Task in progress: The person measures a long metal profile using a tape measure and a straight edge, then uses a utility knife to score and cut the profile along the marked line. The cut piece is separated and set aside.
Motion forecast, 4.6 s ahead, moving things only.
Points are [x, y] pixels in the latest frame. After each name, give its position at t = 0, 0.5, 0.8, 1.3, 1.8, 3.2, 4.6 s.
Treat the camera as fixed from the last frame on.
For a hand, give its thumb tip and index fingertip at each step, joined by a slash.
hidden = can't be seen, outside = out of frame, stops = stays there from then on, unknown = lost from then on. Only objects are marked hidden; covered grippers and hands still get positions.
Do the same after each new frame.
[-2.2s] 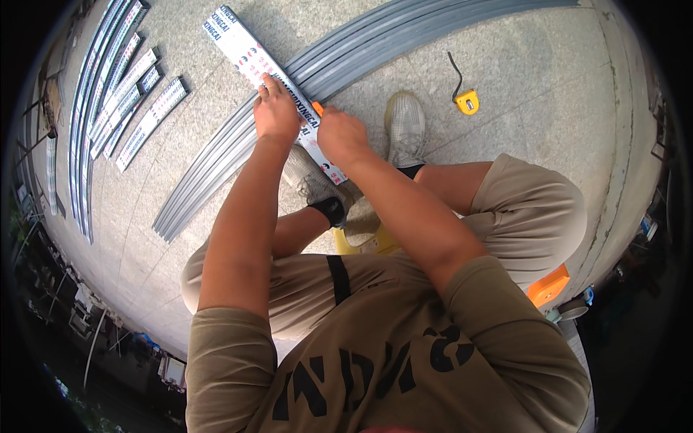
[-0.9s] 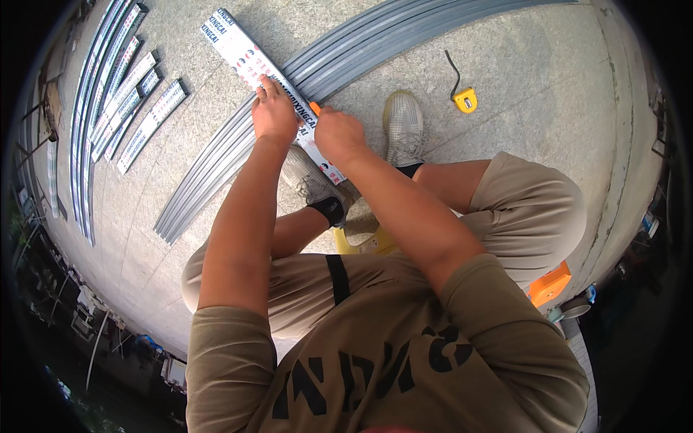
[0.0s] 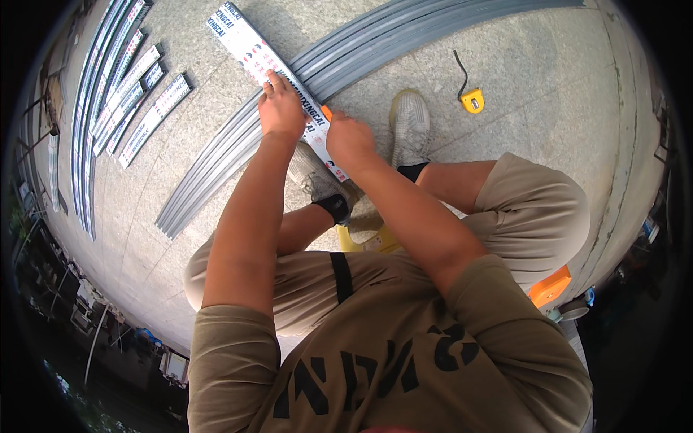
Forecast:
orange utility knife: [328, 114] [329, 113] [325, 107] [327, 112] [326, 109] [341, 119] [335, 112]
right hand: [336, 129]/[338, 125] [341, 128]/[342, 127] [334, 122]/[337, 121] [336, 130]/[339, 125] [335, 125]/[337, 123] [352, 136]/[354, 132] [345, 129]/[347, 125]

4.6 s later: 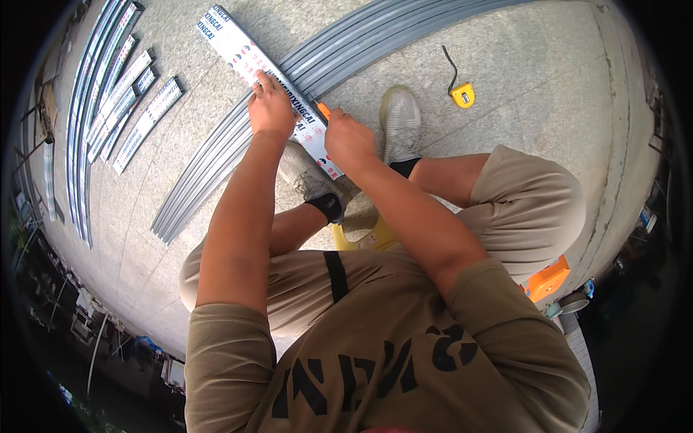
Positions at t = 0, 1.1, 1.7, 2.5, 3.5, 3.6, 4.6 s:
orange utility knife: [326, 111] [325, 108] [326, 119] [316, 107] [343, 134] [347, 136] [350, 109]
right hand: [336, 128]/[338, 124] [336, 124]/[338, 121] [336, 134]/[337, 129] [327, 126]/[330, 119] [349, 141]/[350, 141] [353, 144]/[354, 143] [354, 123]/[360, 120]

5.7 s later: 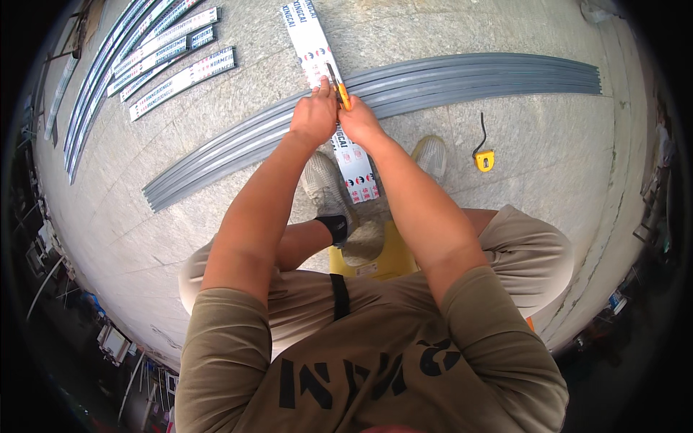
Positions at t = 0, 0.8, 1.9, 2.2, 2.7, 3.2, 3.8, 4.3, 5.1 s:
orange utility knife: [343, 94] [330, 111] [315, 113] stops
left hand: [329, 110]/[331, 88] [332, 87]/[326, 89] [324, 93]/[318, 99] stops
right hand: [337, 109]/[340, 106] [335, 122]/[328, 112] [345, 133]/[364, 128] [340, 132]/[352, 129] [342, 131]/[352, 127] [343, 130]/[353, 126] [342, 129]/[353, 126] [346, 132]/[363, 125] [336, 113]/[331, 95]

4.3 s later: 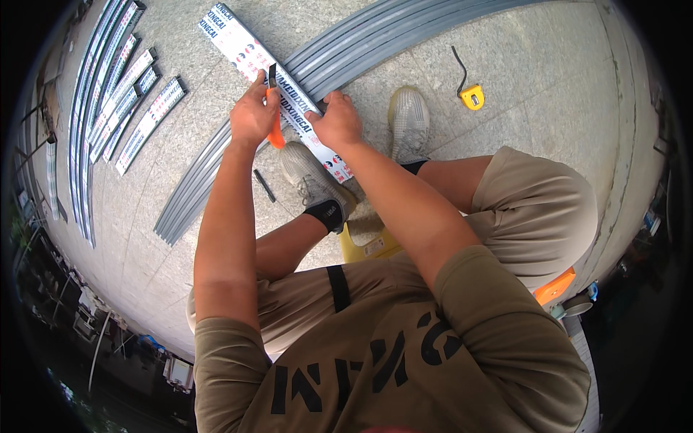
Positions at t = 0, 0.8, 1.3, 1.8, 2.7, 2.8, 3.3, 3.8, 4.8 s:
orange utility knife: [274, 110] [274, 107] [278, 104] [278, 104] [285, 90] [286, 90] [288, 94] [289, 96] [305, 114]
left hand: [276, 90]/[271, 89] [273, 87]/[271, 88] [264, 84]/[268, 91] [280, 106]/[270, 99] [279, 93]/[283, 85] [280, 94]/[284, 86] [282, 98]/[286, 90] [285, 101]/[288, 91] [301, 121]/[304, 111]
right hand: [311, 114]/[327, 100] [293, 99]/[282, 84] [313, 101]/[279, 72] [325, 101]/[285, 66] stops

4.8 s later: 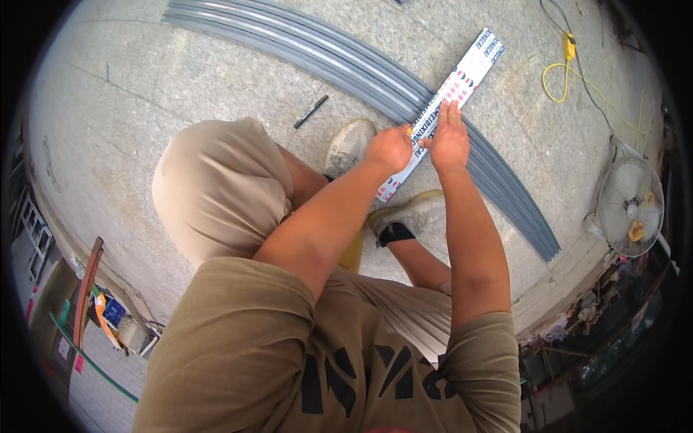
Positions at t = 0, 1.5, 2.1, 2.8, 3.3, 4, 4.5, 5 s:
orange utility knife: [408, 132] [401, 131] [419, 109] [428, 107] [416, 124] [401, 145] [381, 153] [352, 125]
left hand: [405, 133]/[406, 127] [400, 137]/[398, 122] [417, 110]/[418, 99] [426, 106]/[425, 104] [415, 124]/[416, 119] [398, 147]/[399, 137] [382, 157]/[379, 145] [356, 127]/[349, 115]
right hand: [422, 142]/[447, 100] [421, 142]/[446, 101] [422, 143]/[446, 101] [426, 140]/[446, 102] [423, 142]/[447, 103] [422, 142]/[447, 101] [419, 139]/[444, 100] [414, 106]/[431, 90]

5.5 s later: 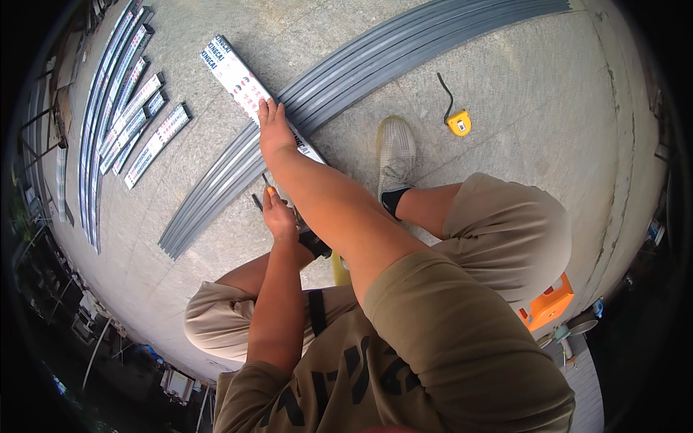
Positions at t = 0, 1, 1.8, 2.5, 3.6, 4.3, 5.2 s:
orange utility knife: [271, 192] [277, 193] [278, 192] [280, 191] [294, 182] [290, 167] [276, 124]
left hand: [270, 188]/[269, 181] [276, 190]/[274, 185] [278, 191]/[277, 187] [279, 190]/[279, 186] [291, 183]/[287, 177] [293, 171]/[284, 163] [272, 130]/[273, 121]

